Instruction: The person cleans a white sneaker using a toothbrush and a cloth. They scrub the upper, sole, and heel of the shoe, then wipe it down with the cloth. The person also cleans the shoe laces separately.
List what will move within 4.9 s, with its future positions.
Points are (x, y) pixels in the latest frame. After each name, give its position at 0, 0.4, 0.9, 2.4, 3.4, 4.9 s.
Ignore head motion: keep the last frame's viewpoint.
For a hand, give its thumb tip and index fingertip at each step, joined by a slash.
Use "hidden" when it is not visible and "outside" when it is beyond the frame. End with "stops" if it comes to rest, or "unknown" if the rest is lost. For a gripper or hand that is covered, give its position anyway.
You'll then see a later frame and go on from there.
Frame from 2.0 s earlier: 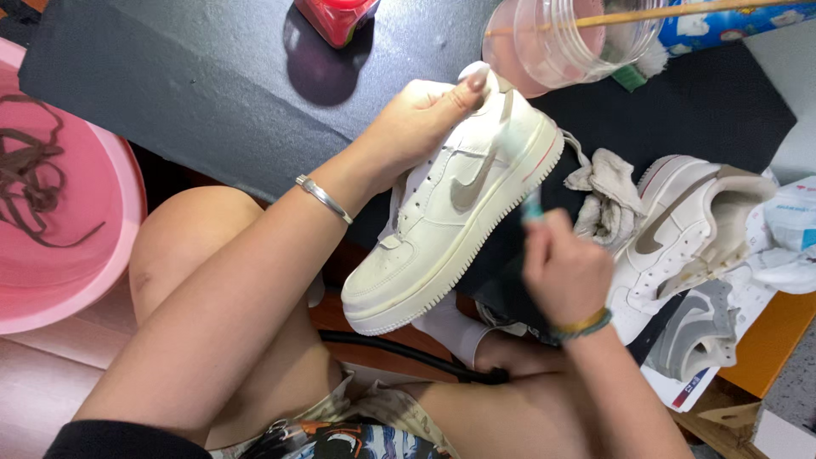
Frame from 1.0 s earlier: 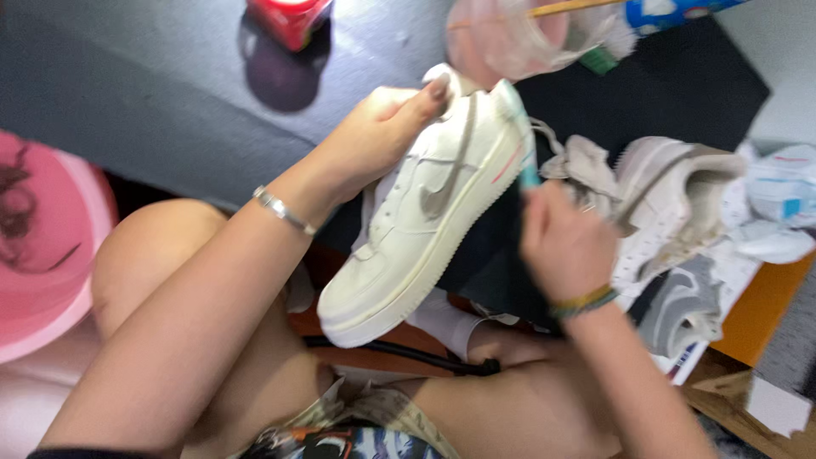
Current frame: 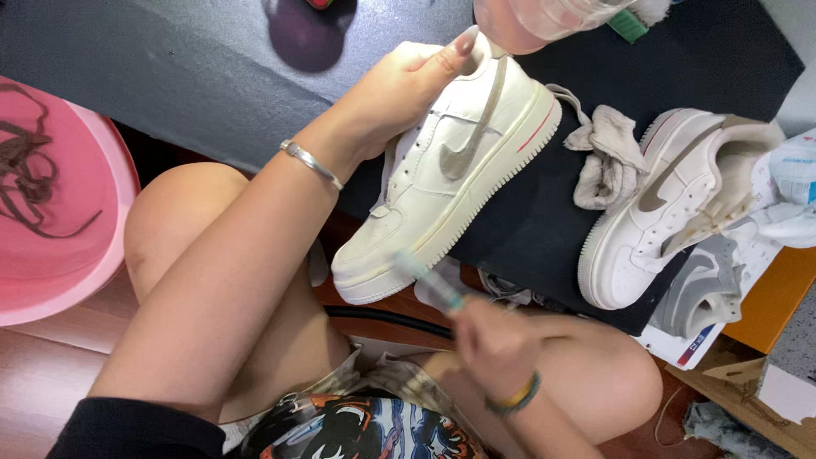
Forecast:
white sneaker with taupe swoosh: (449, 170) (445, 173) (448, 172) (468, 181) (463, 185) (688, 391)
white and teal toothbrush: (440, 287) (476, 236) (406, 312) (551, 194) (549, 212) (579, 390)
left hand: (468, 47)/(483, 89) (466, 49)/(485, 90) (468, 45)/(485, 88) (483, 53)/(488, 104) (478, 9)/(526, 95) outside/(621, 372)
right hand: (466, 312)/(465, 309) (482, 274)/(480, 284) (436, 319)/(459, 329) (532, 244)/(532, 255) (562, 250)/(565, 263) (578, 418)/(578, 405)

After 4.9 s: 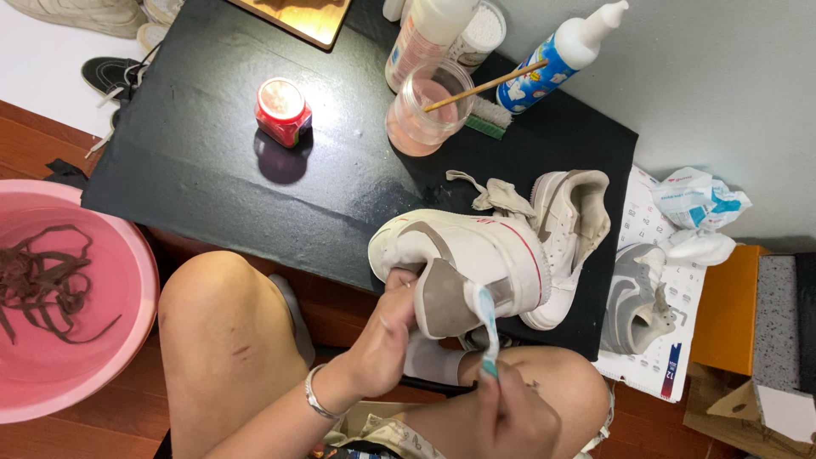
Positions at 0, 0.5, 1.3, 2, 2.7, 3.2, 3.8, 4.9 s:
white sneaker with taupe swoosh: (462, 261) (445, 240) (445, 233) (453, 238) (455, 239) (457, 245) (444, 219) (361, 224)
white and teal toothbrush: (491, 342) (463, 328) (507, 297) (470, 318) (502, 304) (491, 299) (572, 315) (467, 283)
left hand: (396, 320)/(460, 282) (426, 347)/(457, 288) (418, 323)/(453, 278) (410, 305)/(459, 266) (415, 302)/(456, 254) (429, 314)/(463, 258) (467, 244)/(458, 230) (349, 45)/(335, 15)
right hand: (494, 360)/(495, 354) (493, 359)/(496, 355) (495, 340)/(503, 355) (481, 337)/(480, 339) (485, 318)/(486, 321) (503, 318)/(502, 327) (542, 337)/(522, 347) (469, 292)/(483, 273)

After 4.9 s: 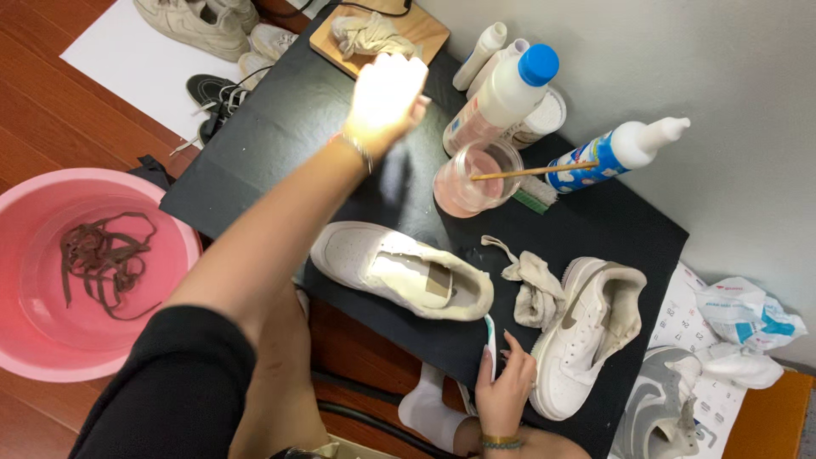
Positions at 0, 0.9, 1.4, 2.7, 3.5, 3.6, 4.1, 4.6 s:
white and teal toothbrush: (491, 344) hidden hidden (509, 349) stops
grey-beige towel cloth: (370, 36) (524, 326) (494, 406) outside outside outside outside outside
left hand: (422, 99)/(416, 73) (481, 348)/(479, 287) (485, 406)/(455, 381) outside/(549, 422) outside/(541, 423) outside/(575, 445) outside outside
right hand: (490, 351)/(508, 335) (517, 358)/(521, 325) (538, 390)/(499, 338) outside/(544, 448) outside outside outside outside/(597, 455)

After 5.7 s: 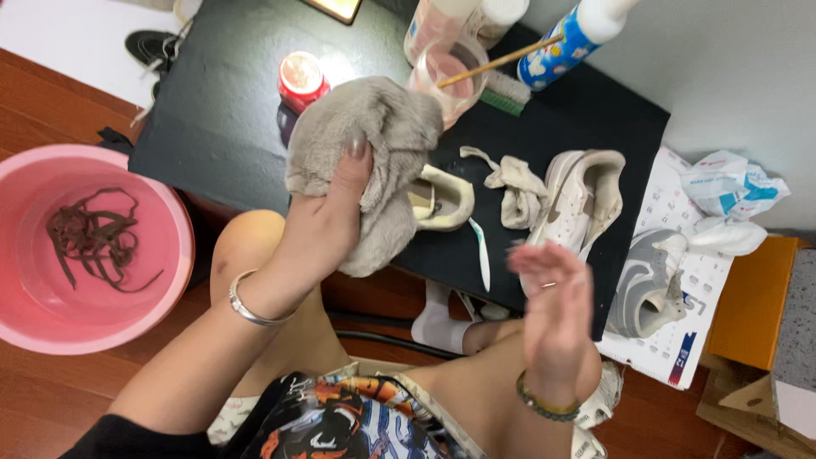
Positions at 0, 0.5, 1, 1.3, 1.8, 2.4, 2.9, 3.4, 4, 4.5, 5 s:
white sneaker with taupe swoosh: (431, 198) (431, 198) (431, 198) (431, 198) (431, 198) (431, 198) (431, 198) (368, 194) (376, 197) (396, 222) (382, 249)
off-white rag with a trailing strip: (519, 191) (519, 191) (517, 180) (541, 225) (501, 347) (503, 364) (528, 380) (517, 385) (512, 333) (486, 247) (493, 214)
grey-beige towel cloth: (363, 159) (341, 108) (320, 58) (307, 28) stops
right hand: (573, 275)/(541, 240) (541, 250)/(551, 220) (514, 199)/(534, 184) (545, 248)/(561, 246) (535, 376)/(509, 335) (526, 370)/(523, 332) (521, 392)/(534, 345) (522, 372)/(528, 330) (533, 347)/(566, 314) (426, 259)/(482, 204) (473, 228)/(481, 200)

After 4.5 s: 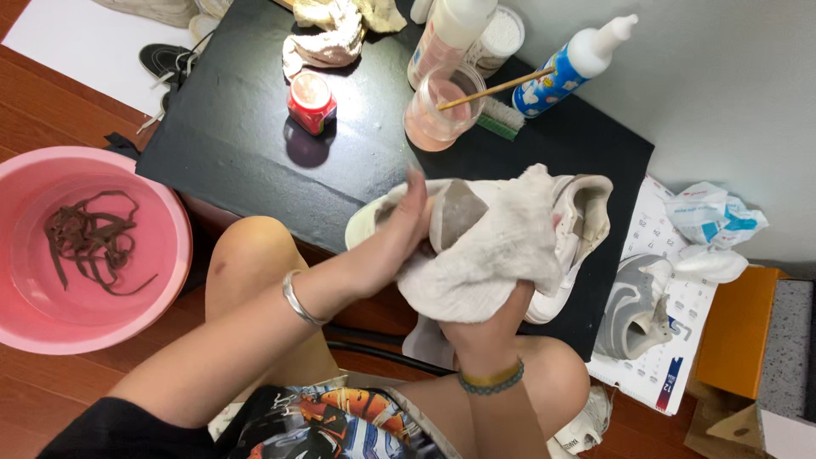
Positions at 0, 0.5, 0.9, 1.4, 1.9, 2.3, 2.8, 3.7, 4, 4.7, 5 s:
white sneaker with taupe swoosh: (414, 219) (407, 237) (459, 239) (455, 206) (470, 207) (459, 194) (465, 214) (455, 227) (467, 230) (483, 232) (495, 232)
off-white rag with a trailing strip: (491, 252) (499, 224) (607, 287) (460, 275) (584, 318) (480, 241) (459, 322) (530, 252) (608, 259) (535, 327) (546, 305)
left hand: (416, 171)/(488, 200) (441, 222)/(486, 232) (409, 245)/(482, 237) (385, 236)/(470, 240) (390, 225)/(481, 238) (401, 249)/(476, 239) (365, 245)/(459, 246) (451, 324)/(468, 266) (459, 325)/(471, 273) (485, 315)/(480, 295) (494, 324)/(488, 290)
right hand: (434, 263)/(489, 214) (479, 237)/(488, 211) (601, 289)/(606, 267) (429, 278)/(457, 247) (427, 283)/(468, 248) (446, 256)/(492, 217) (462, 272)/(492, 243) (512, 247)/(543, 229) (602, 254)/(633, 239) (524, 347)/(529, 325) (542, 322)/(544, 294)

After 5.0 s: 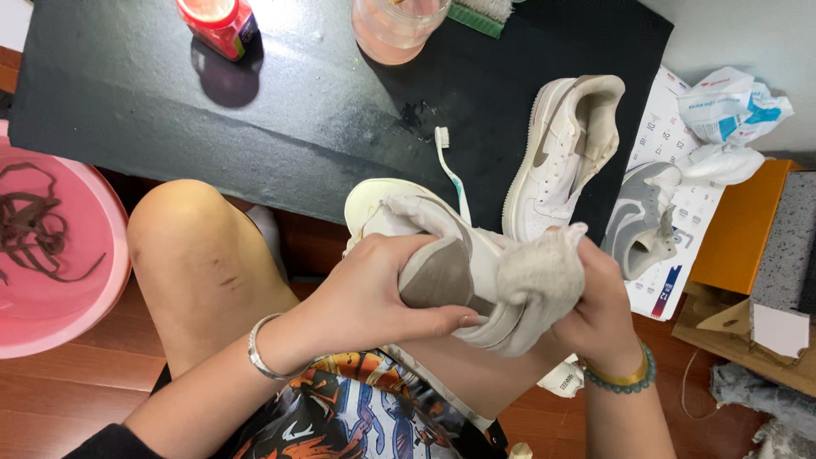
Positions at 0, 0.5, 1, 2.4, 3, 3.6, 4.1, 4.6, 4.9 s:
white sneaker with taupe swoosh: (440, 255) (445, 252) (447, 248) (442, 212) (355, 164) (350, 162) (367, 168) (356, 178) (346, 175)
off-white rag with a trailing strip: (533, 287) (529, 290) (525, 311) (508, 153) (471, 188) (326, 129) (408, 270) (380, 79) (331, 90)
left hand: (467, 325)/(458, 272) (462, 322)/(453, 279) (460, 304)/(450, 275) (411, 203)/(453, 184) (288, 90)/(310, 83) (292, 85)/(318, 79) (287, 81)/(312, 77) (286, 83)/(303, 77) (272, 91)/(295, 85)
right hand: (529, 294)/(530, 260) (527, 291)/(522, 266) (507, 338)/(517, 299) (574, 200)/(582, 183) (566, 202)/(586, 172) (350, 184)/(302, 148) (450, 284)/(424, 264) (423, 64)/(434, 19) (356, 156)/(339, 122)

